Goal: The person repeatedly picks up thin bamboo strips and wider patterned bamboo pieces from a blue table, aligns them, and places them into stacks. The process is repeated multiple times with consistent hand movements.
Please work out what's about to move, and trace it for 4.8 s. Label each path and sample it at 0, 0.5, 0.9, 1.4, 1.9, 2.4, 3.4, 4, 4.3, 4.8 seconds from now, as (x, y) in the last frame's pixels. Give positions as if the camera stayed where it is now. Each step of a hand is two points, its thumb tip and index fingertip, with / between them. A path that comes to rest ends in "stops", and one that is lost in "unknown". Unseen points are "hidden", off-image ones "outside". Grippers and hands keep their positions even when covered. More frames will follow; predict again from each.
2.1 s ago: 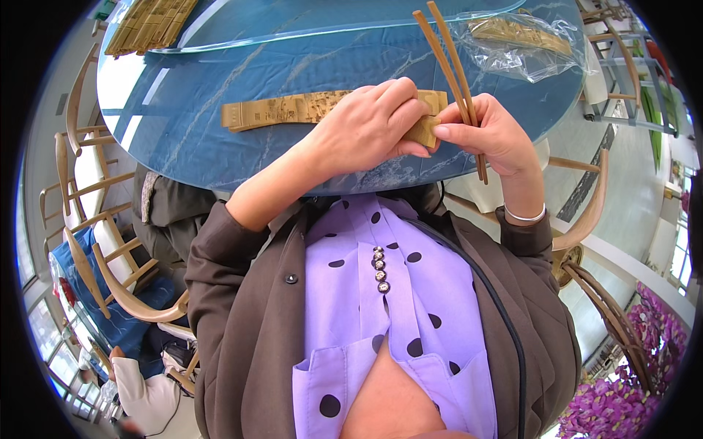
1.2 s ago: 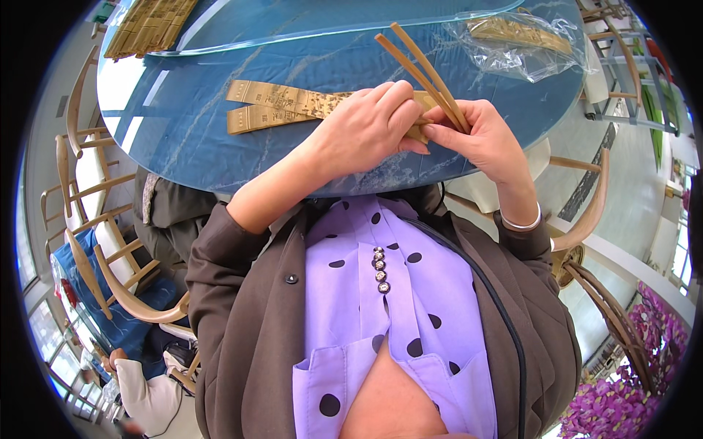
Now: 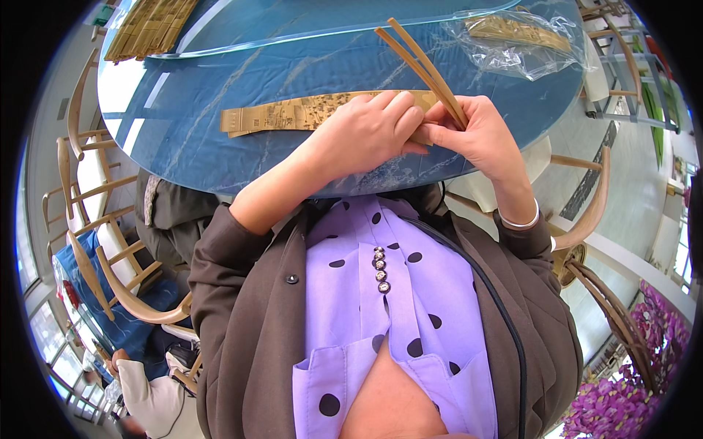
gold patterned chopstick sleeve: (321, 110) (318, 110) (319, 109) (304, 109) (305, 108) (311, 107) (302, 103) (297, 89) (281, 91) (275, 88)
pair of bamboo chopsticks: (446, 97) (446, 98) (449, 95) (504, 126) (495, 131) (492, 137) (473, 133) (427, 154) (417, 156) (403, 151)
left hand: (414, 149)/(405, 121) (415, 147)/(404, 119) (414, 142)/(403, 115) (409, 120)/(393, 93) (409, 120)/(393, 93) (414, 134)/(399, 103) (419, 134)/(393, 82) (354, 121)/(373, 143) (354, 128)/(361, 138) (319, 104)/(353, 108)
right hand: (421, 130)/(420, 126) (419, 130)/(426, 126) (422, 126)/(431, 121) (506, 130)/(505, 127) (494, 133)/(485, 118) (482, 130)/(493, 145) (457, 129)/(467, 140) (415, 152)/(419, 145) (403, 162)/(407, 147) (391, 157)/(393, 129)

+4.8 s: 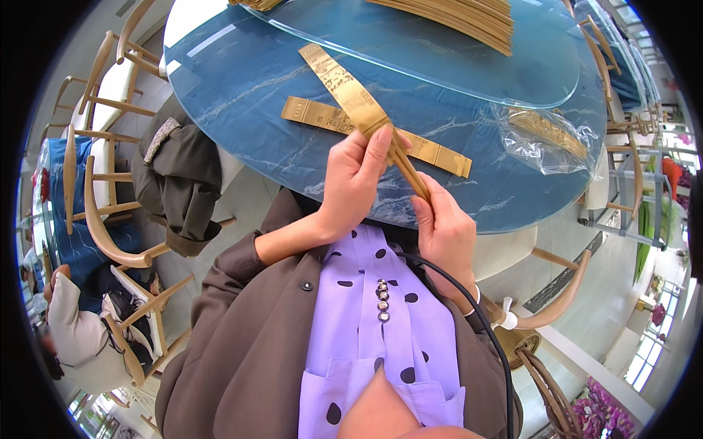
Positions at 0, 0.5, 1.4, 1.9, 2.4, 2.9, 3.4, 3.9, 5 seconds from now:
gold patterned chopstick sleeve: (350, 94) (339, 43) (373, 25) (371, 38) (381, 48) (371, 51) (380, 54) (366, 52) (375, 51)
pair of bamboo chopsticks: (424, 195) (421, 160) (436, 151) (430, 156) (434, 162) (420, 151) (419, 152) (407, 150) (406, 136)
left hand: (381, 127)/(403, 143) (370, 76)/(400, 99) (390, 64)/(401, 95) (384, 77)/(395, 103) (388, 73)/(393, 102) (373, 71)/(377, 101) (387, 66)/(408, 90) (373, 63)/(393, 83) (372, 61)/(388, 93)
right hand: (412, 196)/(422, 175) (450, 238)/(459, 215) (442, 221)/(457, 201) (435, 219)/(448, 199) (435, 212)/(448, 190) (433, 228)/(443, 216) (428, 222)/(437, 217) (408, 219)/(427, 210) (407, 215)/(422, 205)

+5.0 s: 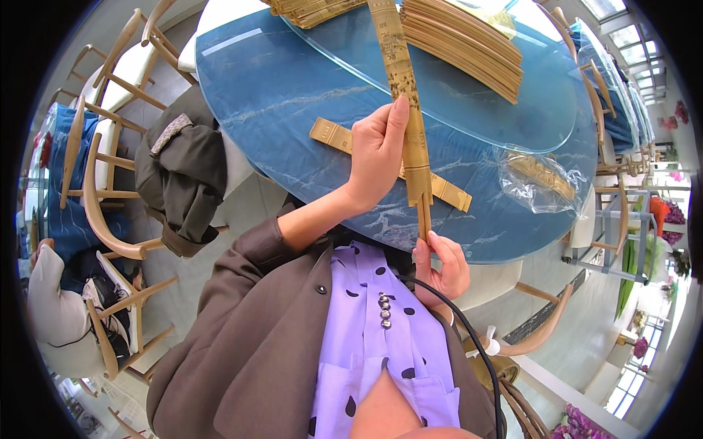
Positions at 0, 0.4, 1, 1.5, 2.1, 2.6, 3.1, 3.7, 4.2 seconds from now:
gold patterned chopstick sleeve: (405, 92) (412, 97) (410, 97) (411, 110) (420, 123) (420, 123) (418, 122) (411, 114) (406, 116)
pair of bamboo chopsticks: (420, 170) (421, 172) (416, 164) (413, 153) hidden hidden hidden hidden hidden
left hand: (403, 101)/(410, 131) (406, 106)/(400, 133) (414, 104)/(420, 130) (415, 117)/(416, 141) (424, 129)/(424, 152) (423, 129)/(418, 152) (421, 132)/(416, 154) (411, 127)/(410, 148) (405, 125)/(406, 148)
right hand: (413, 240)/(428, 233) (412, 240)/(428, 228) (404, 234)/(420, 224) (406, 226)/(423, 213) (407, 220)/(423, 219) (404, 222)/(419, 212) (404, 223)/(415, 217) (394, 218)/(404, 201) (392, 217)/(398, 194)

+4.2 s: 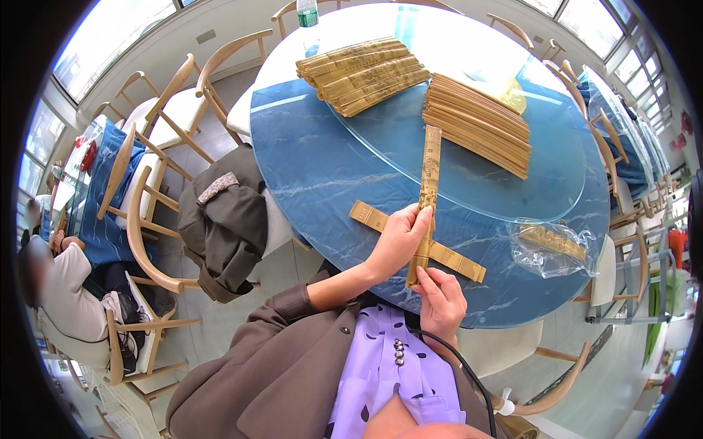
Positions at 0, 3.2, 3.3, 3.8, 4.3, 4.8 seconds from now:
pair of bamboo chopsticks: hidden hidden hidden hidden (470, 163) (484, 166)
left hand: (428, 209)/(429, 228) (459, 292)/(459, 276) (460, 290)/(459, 275) (461, 279)/(456, 271) (460, 278)/(453, 272) (455, 283)/(466, 258)
right hand: (415, 287)/(420, 267) (475, 151)/(479, 143) (475, 149)/(479, 142) (474, 160)/(480, 156) (467, 166)/(476, 161) (476, 162)/(485, 157)

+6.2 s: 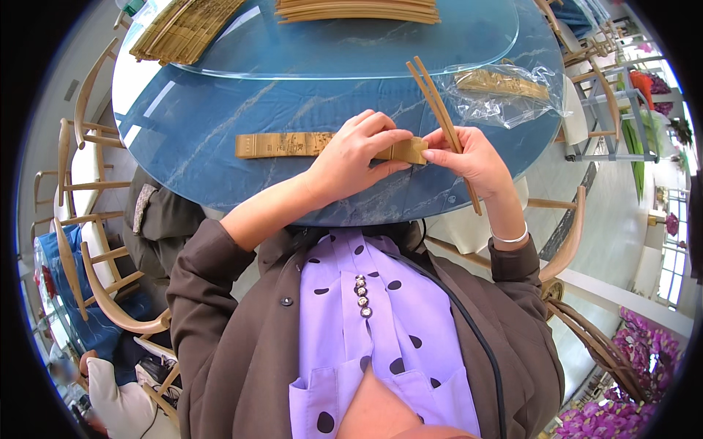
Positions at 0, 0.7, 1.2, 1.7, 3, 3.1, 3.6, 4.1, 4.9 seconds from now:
gold patterned chopstick sleeve: (328, 143) (325, 144) (323, 144) (322, 132) (326, 136) (326, 134) (319, 135) (291, 135) (293, 134)
pair of bamboo chopsticks: (451, 134) (444, 130) (444, 132) (446, 137) (436, 143) (436, 144) (441, 143) (468, 157) (477, 158)
left hand: (400, 167)/(408, 138) (402, 168)/(410, 139) (399, 161)/(405, 134) (398, 159)/(403, 133) (402, 181)/(396, 152) (400, 176)/(392, 147) (395, 171)/(390, 147) (385, 150)/(371, 128) (385, 150)/(375, 125)
right hand: (423, 151)/(419, 143) (416, 151)/(416, 144) (414, 148)/(413, 132) (416, 145)/(414, 129) (403, 162)/(402, 159) (406, 159)/(408, 158) (409, 160)/(408, 156) (461, 154)/(460, 159) (457, 164)/(467, 142)

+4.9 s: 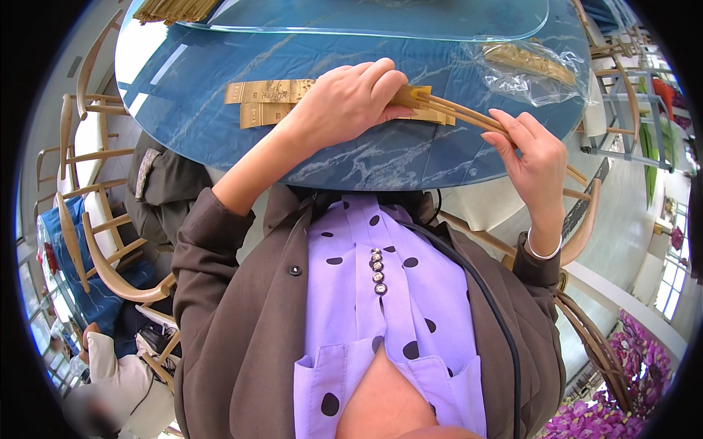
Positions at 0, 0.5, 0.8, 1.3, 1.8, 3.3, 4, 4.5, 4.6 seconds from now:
gold patterned chopstick sleeve: (308, 90) (310, 96) (315, 96) (363, 49) (360, 53) (303, 29) (299, 41) (293, 43) (300, 44)
pair of bamboo chopsticks: (505, 131) (507, 133) (499, 129) (484, 136) (457, 155) (417, 121) (395, 110) stops
left hand: (407, 112)/(398, 85) (404, 96)/(402, 91) (416, 94)/(410, 92) (394, 108)/(379, 100) (412, 109)/(406, 124) (333, 44)/(364, 52) (319, 49)/(351, 54) (306, 46)/(336, 51) (312, 47)/(343, 53)
right hand: (483, 134)/(495, 113) (481, 137)/(495, 109) (474, 136)/(486, 104) (462, 137)/(476, 115) (443, 157)/(457, 130) (453, 176)/(457, 159) (430, 152)/(438, 130) (433, 160)/(441, 139) (434, 154)/(441, 133)

